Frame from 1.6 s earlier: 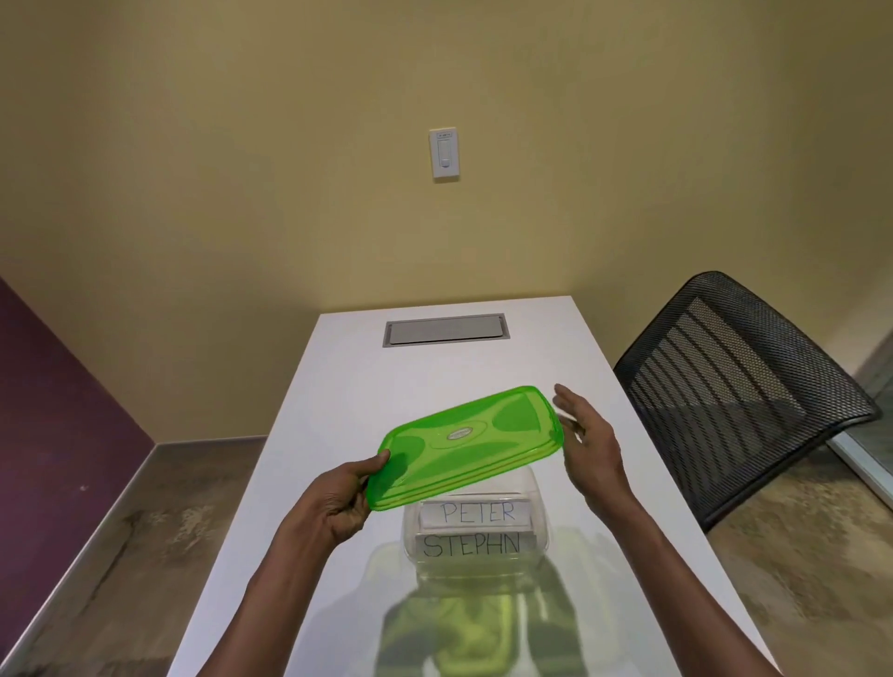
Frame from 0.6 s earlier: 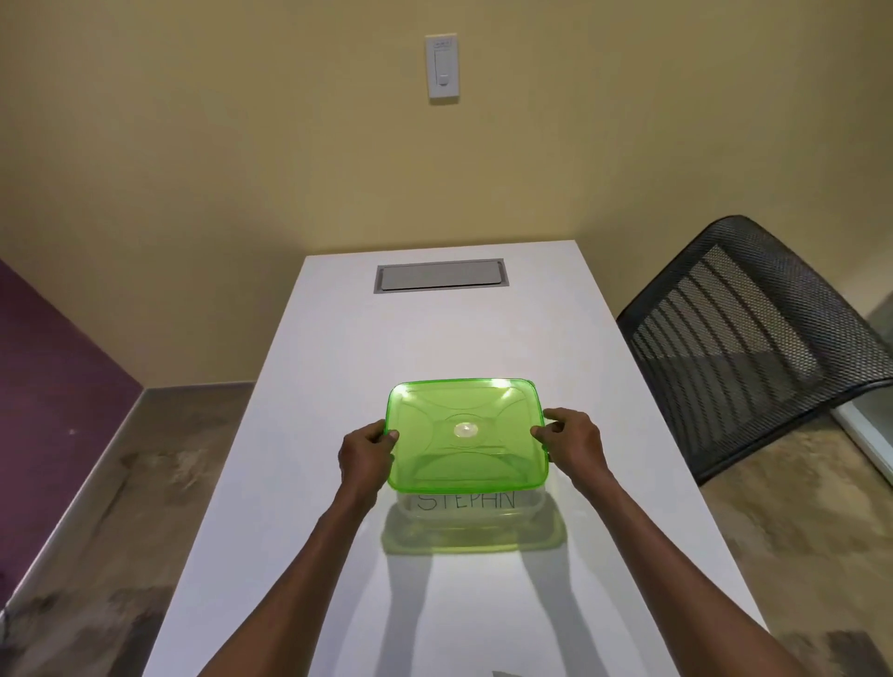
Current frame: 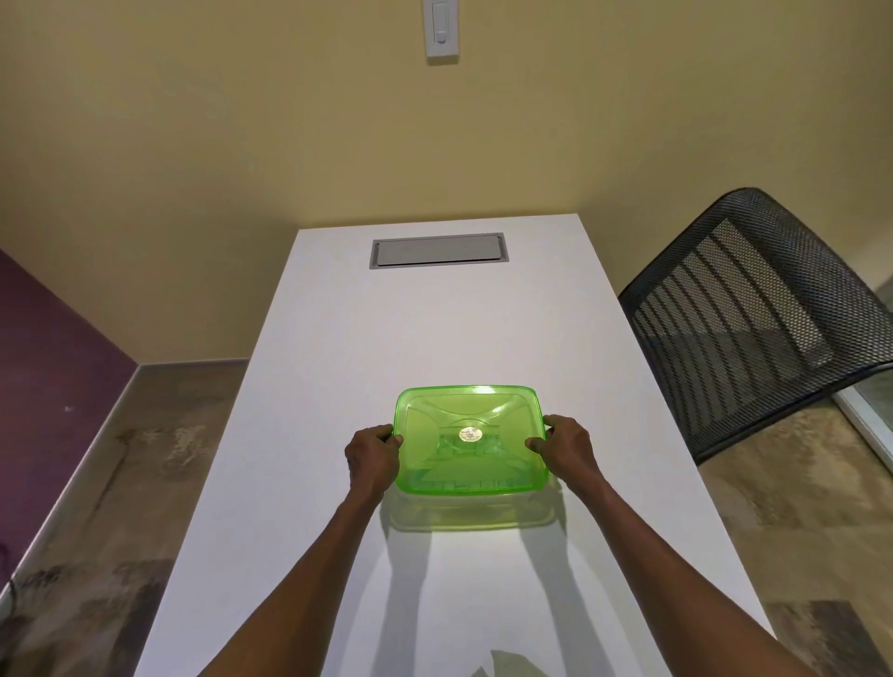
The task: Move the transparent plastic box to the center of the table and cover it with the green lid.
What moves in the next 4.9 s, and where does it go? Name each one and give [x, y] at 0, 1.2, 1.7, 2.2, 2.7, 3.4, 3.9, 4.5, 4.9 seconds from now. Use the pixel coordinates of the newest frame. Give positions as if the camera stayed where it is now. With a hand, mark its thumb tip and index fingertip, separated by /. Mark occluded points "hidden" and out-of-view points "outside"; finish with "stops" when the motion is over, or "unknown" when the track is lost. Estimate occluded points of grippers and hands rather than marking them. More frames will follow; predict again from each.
left hand: [399, 440]/[401, 444] [398, 446]/[402, 454] [405, 480]/[410, 470] [407, 479]/[394, 473] [505, 451]/[466, 400] [515, 462]/[482, 412] [462, 434]/[406, 415] stops
right hand: [526, 444]/[542, 425] [525, 447]/[542, 429] [535, 480]/[539, 475] [532, 474]/[543, 473] [519, 394]/[523, 410] [510, 398]/[528, 402] [428, 392]/[440, 403] [404, 405]/[426, 402] [403, 405]/[423, 401]

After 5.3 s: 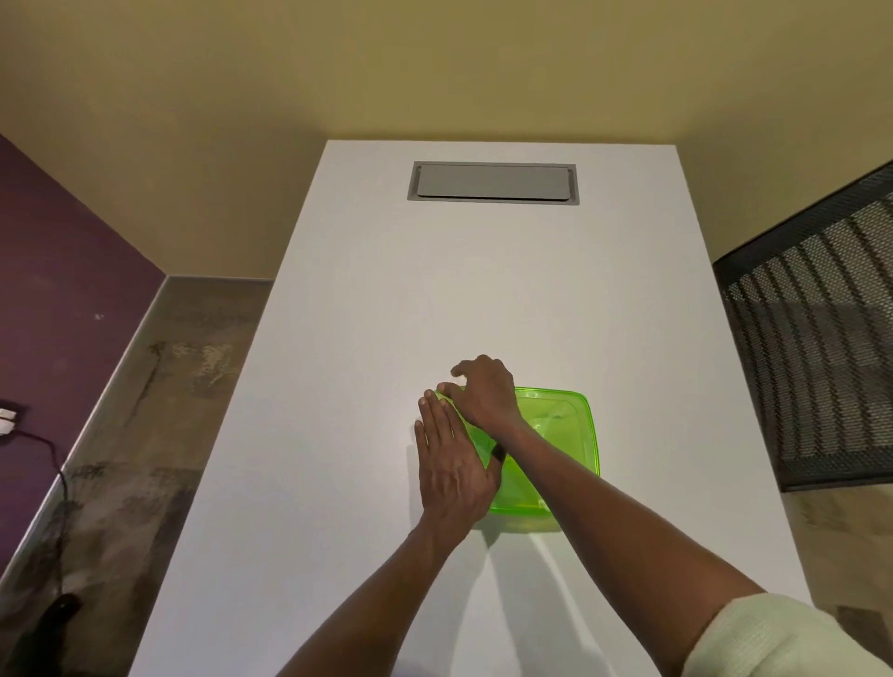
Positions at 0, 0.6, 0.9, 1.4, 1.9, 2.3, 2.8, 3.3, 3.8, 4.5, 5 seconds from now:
left hand: [491, 442]/[441, 404] [428, 493]/[426, 485] [424, 497]/[430, 490] [428, 486]/[411, 468] [560, 495]/[538, 435] [564, 498]/[542, 442] [567, 495]/[540, 442] [581, 468]/[551, 394] [580, 469]/[552, 395] [499, 430]/[476, 387] [501, 437]/[485, 396]
right hand: [441, 383]/[454, 376] [432, 502]/[441, 476] [439, 473]/[443, 452] [457, 493]/[461, 485] [581, 490]/[612, 467] [584, 502]/[597, 506] [578, 472]/[600, 479] [567, 394]/[587, 410] [565, 392]/[585, 399] [521, 435]/[544, 393] [516, 443]/[538, 400]

